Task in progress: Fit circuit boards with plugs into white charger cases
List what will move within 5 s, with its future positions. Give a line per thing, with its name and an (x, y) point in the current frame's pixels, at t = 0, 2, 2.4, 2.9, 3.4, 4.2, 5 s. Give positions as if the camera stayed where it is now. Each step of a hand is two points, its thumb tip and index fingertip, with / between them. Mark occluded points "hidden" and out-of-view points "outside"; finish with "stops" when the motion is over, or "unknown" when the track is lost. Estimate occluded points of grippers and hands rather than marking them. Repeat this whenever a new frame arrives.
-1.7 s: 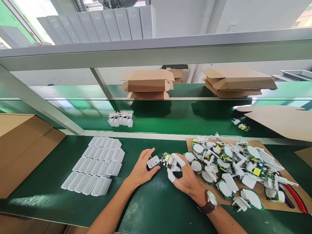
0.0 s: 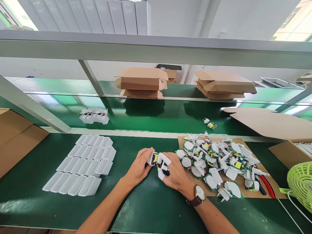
right hand: (164, 166)/(158, 154) (158, 167)/(160, 162) (164, 167)/(159, 157) (164, 166)/(159, 156) (165, 166)/(159, 154) (163, 166)/(160, 152) (163, 166)/(159, 155)

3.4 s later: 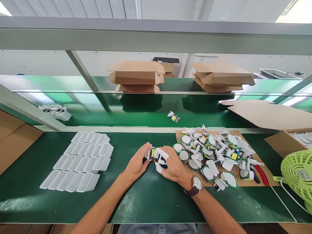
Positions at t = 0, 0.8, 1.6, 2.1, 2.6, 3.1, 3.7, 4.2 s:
white charger case: (148, 153) (148, 154) (149, 155) (152, 161) (150, 161) (149, 157) (148, 155) (152, 153)
circuit board with plug: (174, 116) (174, 116) (174, 116) (174, 116) (144, 118) (199, 140) hidden hidden
left hand: (149, 157)/(150, 144) (150, 157)/(150, 145) (149, 158)/(150, 145) (152, 165)/(153, 147) (150, 164)/(153, 151) (149, 159)/(152, 151) (146, 158)/(146, 144) (151, 163)/(144, 143)
right hand: (162, 160)/(156, 149) (161, 160)/(157, 146) (161, 161)/(155, 150) (162, 136)/(161, 127) (144, 121)/(146, 119) (204, 141)/(193, 136) (152, 164)/(145, 157) (158, 161)/(152, 159)

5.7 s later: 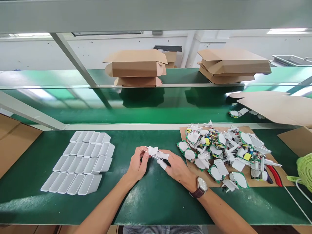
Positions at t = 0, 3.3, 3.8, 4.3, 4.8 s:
white charger case: (152, 153) hidden hidden (165, 136) (165, 136)
circuit board with plug: (153, 151) hidden hidden (166, 128) (166, 128)
white charger case: (102, 164) hidden hidden (150, 147) (152, 150)
circuit board with plug: hidden hidden hidden (160, 157) (164, 150)

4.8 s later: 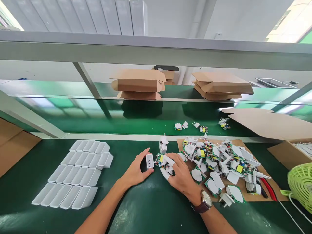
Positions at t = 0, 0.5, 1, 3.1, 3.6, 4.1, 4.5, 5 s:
white charger case: (150, 161) (150, 170) (144, 161) hidden hidden (144, 159) stops
circuit board with plug: (161, 161) (161, 160) (158, 170) hidden (161, 171) stops
circuit board with plug: (181, 126) (181, 126) (181, 126) (184, 120) hidden hidden hidden hidden
circuit board with plug: (201, 128) (201, 128) (201, 128) hidden (192, 123) (205, 124) (215, 125) hidden
circuit board with plug: (224, 124) (224, 124) (224, 124) hidden hidden hidden (231, 134) (222, 207)
left hand: (151, 168)/(149, 148) (154, 180)/(154, 156) (148, 166)/(147, 154) unknown
right hand: (166, 166)/(162, 158) (166, 165)/(165, 156) (161, 170)/(160, 159) (191, 126)/(190, 126) (198, 123)/(200, 120) unknown

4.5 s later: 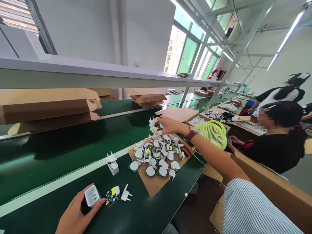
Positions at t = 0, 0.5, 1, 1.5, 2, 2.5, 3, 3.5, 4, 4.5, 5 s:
white charger case: (91, 197) (90, 199) (91, 198) (92, 196) (90, 198) (92, 194) (98, 195) (99, 196) (100, 195) (107, 192) (106, 190)
circuit board with plug: (117, 195) (117, 195) (117, 195) (117, 195) (113, 194) (109, 188) (108, 188) (107, 189) (108, 187) (106, 200) (95, 192)
circuit board with plug: (159, 129) (171, 182) (173, 182) (169, 177) hidden hidden hidden hidden hidden hidden hidden
left hand: (101, 197)/(91, 187) (101, 196)/(90, 188) (102, 195)/(90, 188) (103, 196)/(92, 186) (100, 200)/(92, 185) (99, 200)/(92, 183) (100, 198)/(99, 180) (101, 198)/(102, 180) (102, 197)/(103, 180) (107, 203)/(106, 182) (102, 201)/(86, 181)
right hand: (161, 132)/(156, 127) (176, 161)/(168, 153) (173, 185)/(177, 160) (166, 180)/(167, 161) (122, 194)/(114, 194) (117, 191)/(108, 184) (117, 191)/(105, 179) (118, 190)/(105, 180) (117, 191)/(106, 177) (116, 188)/(106, 182) (113, 194)/(104, 196)

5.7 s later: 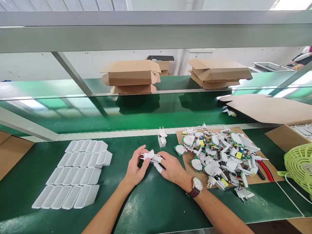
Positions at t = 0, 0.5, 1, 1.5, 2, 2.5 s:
white charger case: (154, 159) (153, 162) (153, 164) (148, 154) (160, 139) (160, 142)
circuit board with plug: (148, 155) (154, 150) (154, 153) (154, 145) (160, 132) (159, 133)
circuit board with plug: (180, 150) (180, 150) (180, 150) (180, 150) (179, 146) (165, 171)
left hand: (147, 158)/(145, 147) (158, 169)/(146, 146) (159, 165)/(151, 150) (151, 154)/(144, 142) (163, 144)/(156, 132) (124, 153)/(121, 147)
right hand: (157, 163)/(152, 159) (156, 160)/(152, 158) (157, 157)/(152, 158) (162, 165)/(154, 162) (177, 158)/(172, 149) (172, 162)/(163, 159)

